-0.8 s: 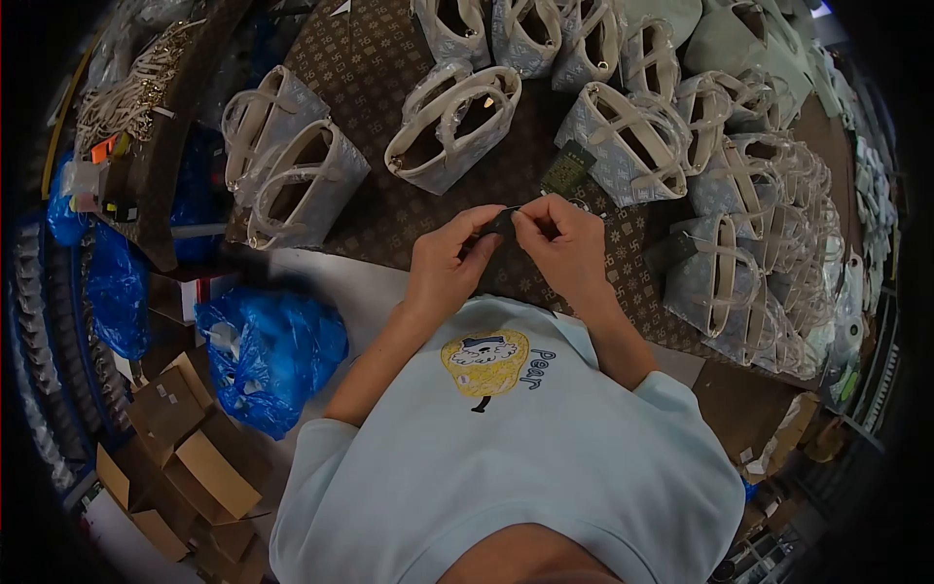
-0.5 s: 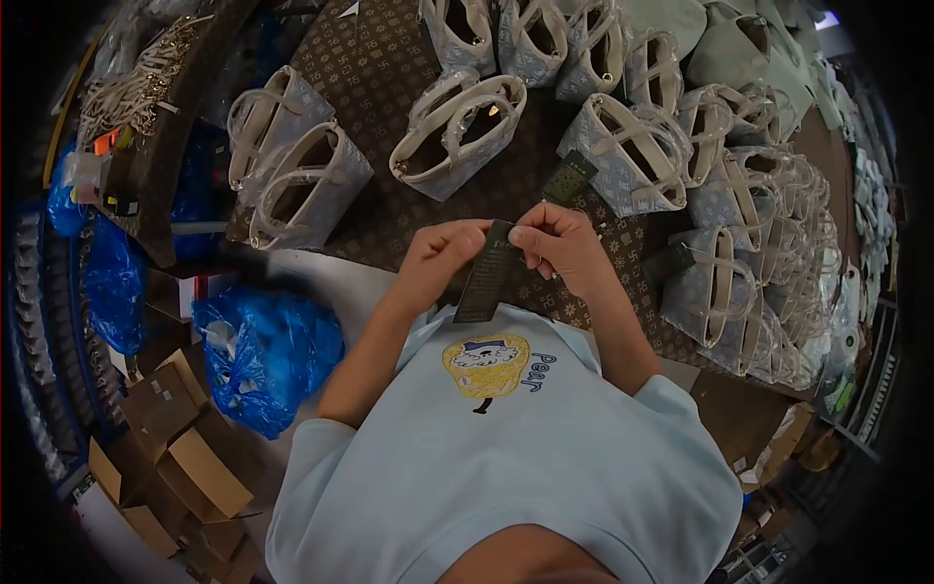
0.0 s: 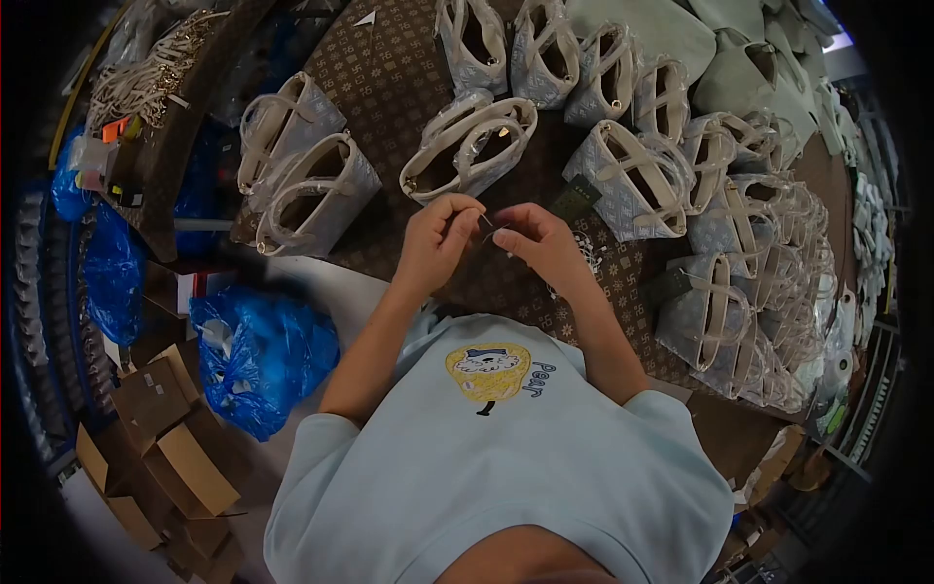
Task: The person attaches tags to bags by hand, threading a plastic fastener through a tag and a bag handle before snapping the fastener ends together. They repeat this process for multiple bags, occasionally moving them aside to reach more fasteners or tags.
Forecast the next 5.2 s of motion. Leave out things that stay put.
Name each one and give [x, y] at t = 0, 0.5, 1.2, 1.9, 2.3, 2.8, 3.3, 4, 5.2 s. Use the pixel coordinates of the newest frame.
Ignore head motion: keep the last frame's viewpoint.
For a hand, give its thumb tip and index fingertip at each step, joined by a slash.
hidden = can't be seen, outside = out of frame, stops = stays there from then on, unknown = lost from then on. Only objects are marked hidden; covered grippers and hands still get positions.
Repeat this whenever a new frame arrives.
grey patterned handbag: [468, 150] [475, 149] [473, 147] [462, 150] [462, 150] [462, 150] [462, 150] [462, 150] [399, 38]
dark green hang tag: [479, 237] [481, 206] [484, 216] [488, 189] hidden hidden hidden hidden hidden
thin white plastic fastener: [486, 222] [484, 190] [472, 180] [473, 187] [474, 196] [458, 201] [458, 190] [465, 191] hidden
left hand: [477, 219]/[483, 214] [436, 156]/[437, 141] [425, 166]/[427, 162] [475, 196]/[485, 203] [484, 214]/[483, 212] [456, 217]/[452, 210] [454, 220]/[453, 213] [460, 209]/[462, 206] [421, 80]/[410, 66]
right hand: [497, 233]/[503, 228] [491, 167]/[485, 171] [480, 174]/[479, 161] [480, 177]/[479, 179] [484, 199]/[485, 197] [471, 205]/[472, 197] [470, 213]/[470, 207] [479, 207]/[475, 198] [532, 227]/[530, 217]

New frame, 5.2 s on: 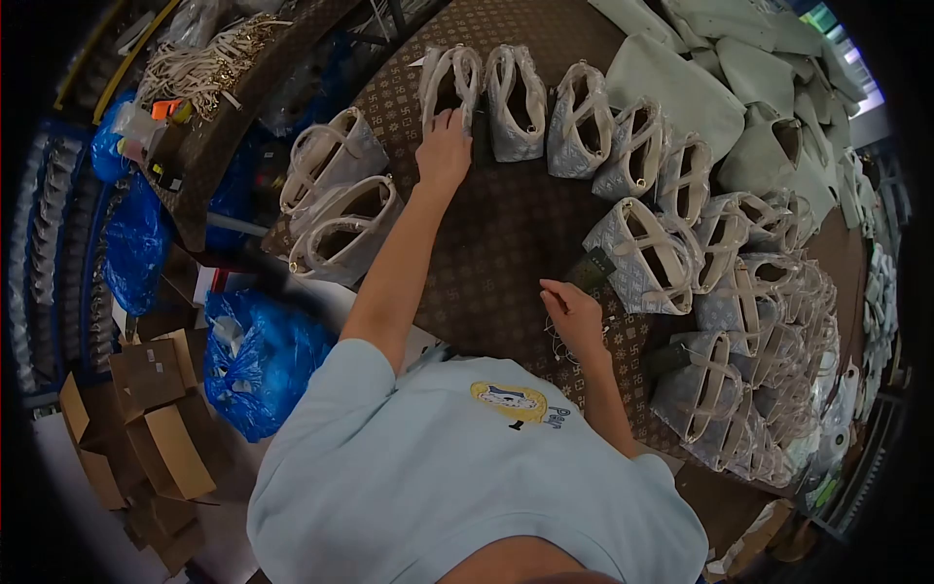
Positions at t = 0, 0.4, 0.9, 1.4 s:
grey patterned handbag: [450, 91] [454, 110] stops
grey patterned handbag: [344, 231] [361, 230] [481, 234] [471, 235]
thin white plastic fastener: hidden [574, 330] [609, 334] [606, 336]
left hand: [464, 137]/[456, 122] [350, 266]/[343, 240] [480, 272]/[478, 254] [308, 178]/[275, 154]
right hand: [546, 293]/[546, 283] [577, 335]/[578, 328] [613, 338]/[620, 335] [598, 344]/[611, 337]

